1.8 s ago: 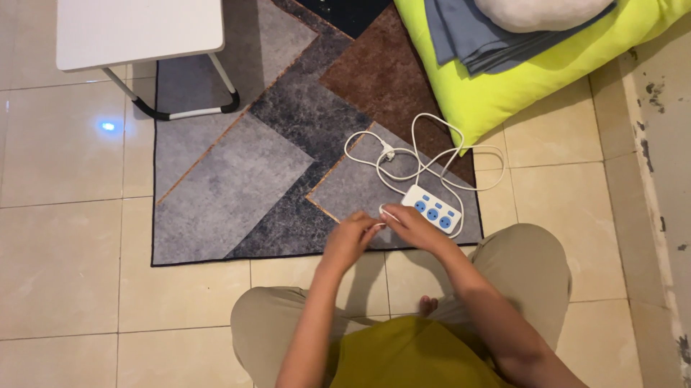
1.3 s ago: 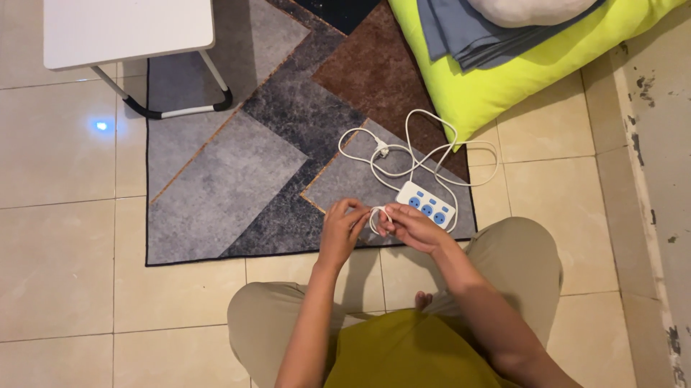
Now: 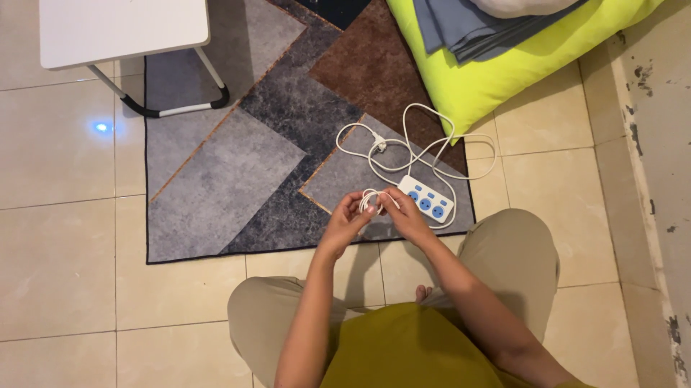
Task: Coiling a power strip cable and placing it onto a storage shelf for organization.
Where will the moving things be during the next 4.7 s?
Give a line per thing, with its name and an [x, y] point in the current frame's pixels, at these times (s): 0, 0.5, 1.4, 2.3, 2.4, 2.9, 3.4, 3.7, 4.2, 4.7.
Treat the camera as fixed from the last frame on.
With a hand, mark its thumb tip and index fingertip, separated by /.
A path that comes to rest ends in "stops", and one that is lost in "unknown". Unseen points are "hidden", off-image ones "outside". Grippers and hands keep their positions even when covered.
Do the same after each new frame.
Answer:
small white USB cable: [373, 202] [374, 205] [380, 199] [420, 137] [449, 125] hidden hidden hidden hidden hidden
left hand: [373, 207]/[367, 193] [365, 202]/[367, 203] [375, 201]/[372, 191] [417, 131]/[412, 126] [452, 106]/[446, 104] unknown
right hand: [381, 192]/[375, 203] [380, 194]/[376, 203] [387, 187]/[381, 193] [423, 140]/[426, 122] [455, 122]/[459, 103] unknown

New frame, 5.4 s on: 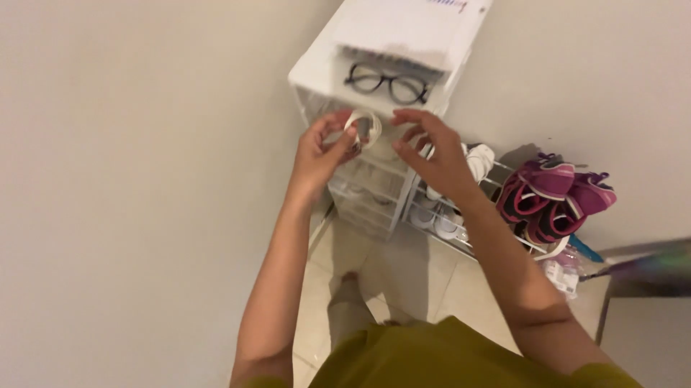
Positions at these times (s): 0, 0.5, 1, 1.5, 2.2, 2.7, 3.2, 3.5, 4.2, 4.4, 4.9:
small white USB cable: [363, 128] outside outside outside hidden hidden hidden hidden hidden hidden hidden
left hand: [355, 129]/[349, 113] outside outside outside [501, 309]/[526, 305] outside outside outside outside outside outside
right hand: [392, 145]/[395, 113] outside outside [465, 1]/outside [512, 340]/[540, 335] outside outside outside outside outside outside

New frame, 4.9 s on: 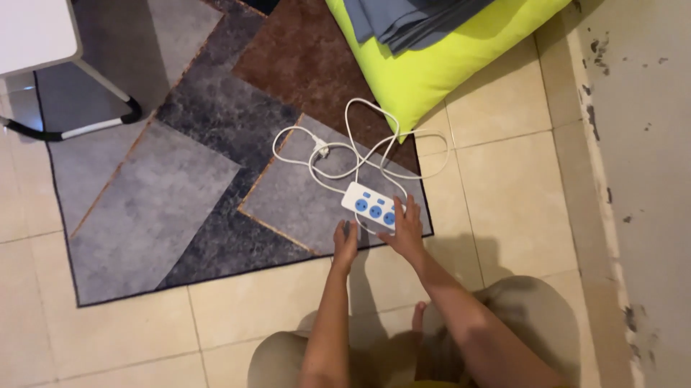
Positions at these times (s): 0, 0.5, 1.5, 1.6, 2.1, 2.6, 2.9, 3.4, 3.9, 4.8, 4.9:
white power strip with blue sockets and cord: [373, 207] [351, 216] outside outside hidden hidden hidden outside [307, 333] hidden hidden
left hand: [355, 218]/[344, 220] [372, 213]/[345, 215] outside/[259, 336] outside unknown
right hand: [378, 237]/[395, 195] [359, 244]/[373, 213] [396, 307]/[379, 279] [410, 314]/[389, 284] outside/[213, 339] unknown

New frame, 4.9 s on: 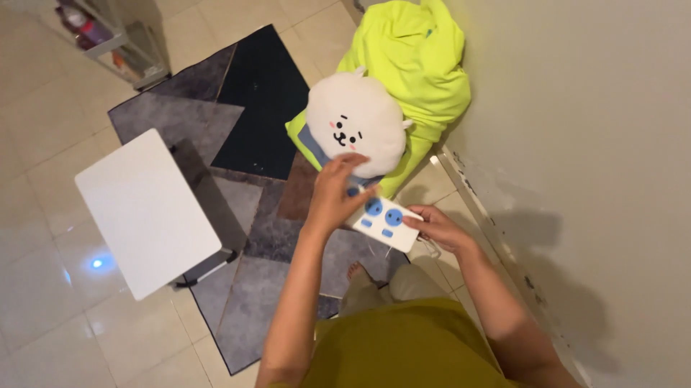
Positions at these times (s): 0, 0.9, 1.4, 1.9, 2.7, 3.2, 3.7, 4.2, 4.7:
white power strip with blue sockets and cord: [381, 219] [387, 94] [379, 91] [388, 103] [395, 77] [416, 86] [430, 108] [457, 123] [460, 124]
left hand: [373, 192]/[368, 167] [398, 146]/[398, 149] [393, 129]/[395, 125] [392, 155]/[397, 155] [453, 171]/[461, 171] [449, 202]/[452, 198] [412, 213]/[418, 210] [499, 264]/[502, 262] [516, 287]/[516, 282]
right hand: [400, 218]/[395, 221] [396, 99]/[393, 119] [392, 108]/[393, 116] [415, 141]/[413, 143] [479, 147]/[470, 143] [472, 236]/[452, 227] [502, 280]/[503, 288] [587, 291]/[598, 284] [550, 260]/[546, 222]

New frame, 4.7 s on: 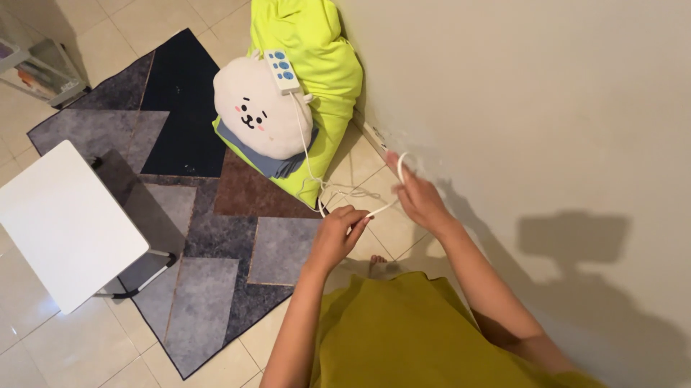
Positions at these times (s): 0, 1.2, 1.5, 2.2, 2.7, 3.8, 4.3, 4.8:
white power strip with blue sockets and cord: [283, 72] [279, 67] [275, 69] stops
left hand: [369, 221]/[372, 217] [351, 224]/[354, 221] [338, 203]/[341, 199] [344, 219]/[345, 217] [333, 202]/[336, 201] [333, 216]/[337, 213] [328, 192]/[335, 197] [344, 230]/[346, 232]
right hand: [399, 192]/[387, 155] [397, 159]/[405, 120] [367, 191]/[351, 190] [375, 149]/[378, 113] [350, 186]/[356, 216] [364, 194]/[354, 158] [358, 216]/[349, 230] [357, 177]/[352, 149]

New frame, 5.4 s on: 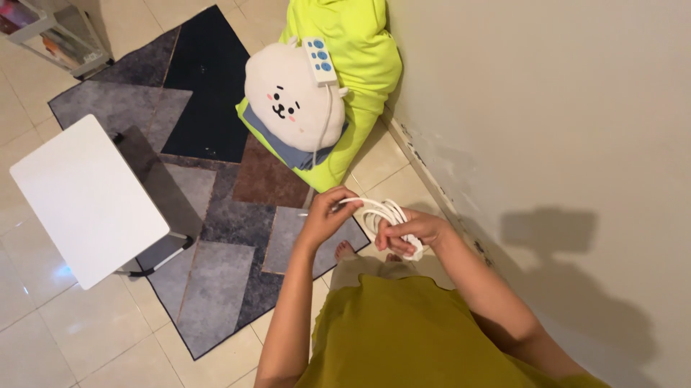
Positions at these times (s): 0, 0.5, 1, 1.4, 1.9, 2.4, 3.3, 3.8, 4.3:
white power strip with blue sockets and cord: [321, 61] [309, 52] [300, 45] [305, 35] [311, 28] [308, 28] [286, 10] [267, 1] [261, 43]
left hand: [364, 203]/[362, 204] [359, 211]/[358, 211] [319, 179]/[321, 180] [323, 134]/[329, 132] [327, 132]/[331, 136] [310, 133]/[316, 139] [285, 57]/[293, 60] [301, 23]/[312, 16] [288, 17]/[303, 16]
right hand: [386, 231]/[382, 247] [364, 156]/[355, 139] [328, 173]/[341, 201] [347, 133]/[337, 139] [355, 48]/[349, 8] [385, 34]/[389, 12] [310, 59]/[297, 53] outside [385, 69]/[402, 38]

